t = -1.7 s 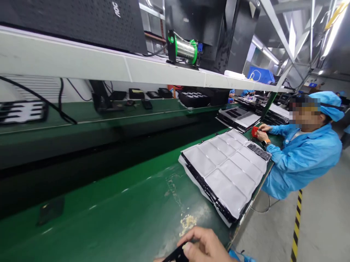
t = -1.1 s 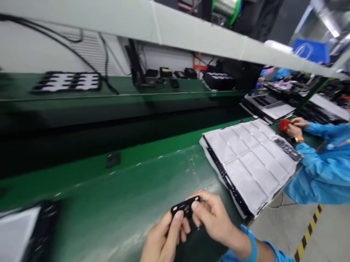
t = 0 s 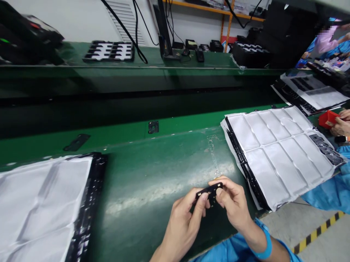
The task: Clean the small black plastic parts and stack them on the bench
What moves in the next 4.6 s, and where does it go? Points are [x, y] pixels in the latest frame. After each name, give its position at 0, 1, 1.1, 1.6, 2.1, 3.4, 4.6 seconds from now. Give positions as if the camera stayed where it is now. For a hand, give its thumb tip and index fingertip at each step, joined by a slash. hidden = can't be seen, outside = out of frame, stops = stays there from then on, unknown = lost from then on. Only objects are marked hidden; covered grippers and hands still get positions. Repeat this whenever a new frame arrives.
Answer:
small black plastic part: [209, 192] [212, 192] [210, 190] [213, 188] [214, 191] [215, 188] [216, 187]
left hand: [206, 195]/[209, 206] [208, 193]/[210, 206] [206, 190]/[207, 203] [205, 184]/[208, 201] [205, 185]/[207, 200] [205, 183]/[206, 198] [208, 187]/[210, 197]
right hand: [216, 186]/[208, 188] [219, 190]/[211, 190] [224, 191]/[214, 182] [219, 187]/[218, 201] [219, 189]/[218, 204] [221, 188]/[215, 199] [222, 186]/[218, 197]

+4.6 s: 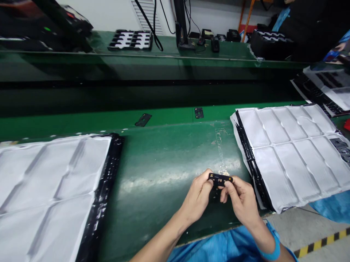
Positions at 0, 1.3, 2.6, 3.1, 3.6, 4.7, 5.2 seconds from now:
small black plastic part: [220, 180] [221, 178] [218, 190] [215, 191] [215, 191] [211, 196] [204, 194]
left hand: [212, 179]/[212, 189] [219, 180]/[220, 192] [209, 185]/[210, 207] [207, 184]/[207, 205] [208, 185]/[207, 206] [207, 189]/[211, 199] [198, 189]/[201, 195]
right hand: [226, 180]/[221, 190] [230, 176]/[224, 173] [225, 183]/[222, 186] [224, 185]/[220, 188] [223, 186]/[219, 190] [220, 187]/[216, 193] [213, 186]/[211, 189]

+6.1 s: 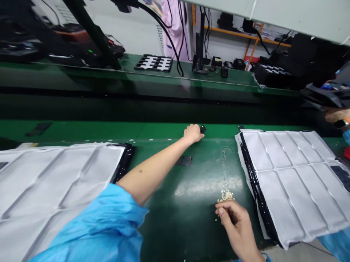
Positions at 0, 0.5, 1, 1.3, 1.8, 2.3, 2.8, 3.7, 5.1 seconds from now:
small black plastic part: [202, 130] [230, 203] [238, 216] [236, 210] [237, 207] [238, 208] [237, 206] [232, 205] [262, 199]
left hand: [206, 134]/[202, 131] [228, 202]/[227, 218] [227, 214]/[224, 227] [227, 211]/[223, 222] [226, 210]/[224, 220] [227, 212]/[224, 222] [227, 208]/[223, 219] [222, 198]/[228, 208] unknown
right hand: [220, 208]/[214, 211] [236, 196]/[228, 187] [238, 204]/[228, 208] [236, 204]/[227, 204] [237, 202]/[228, 204] [238, 202]/[228, 207] [236, 208]/[227, 201] [236, 205]/[231, 212] [241, 197]/[235, 200]

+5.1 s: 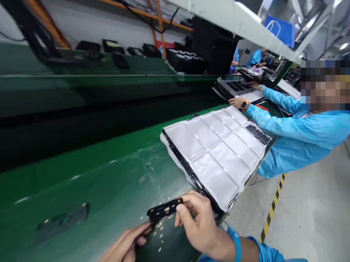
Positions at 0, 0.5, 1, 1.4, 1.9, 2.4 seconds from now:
small black plastic part: [165, 210] [141, 225] [162, 223] [163, 232] [165, 237] [161, 240]
right hand: [178, 204]/[172, 212] [176, 217]/[161, 219] [169, 222]/[160, 217] [173, 221]/[162, 228] [174, 220]/[163, 234] [172, 226]/[157, 234]

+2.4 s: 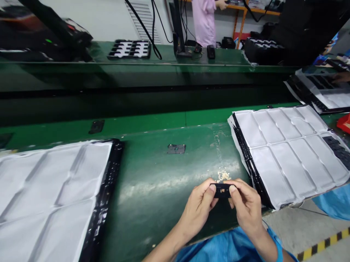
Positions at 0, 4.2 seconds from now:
small black plastic part: [222, 191] [334, 144]
right hand: [231, 187]/[221, 185] [326, 146]/[323, 141]

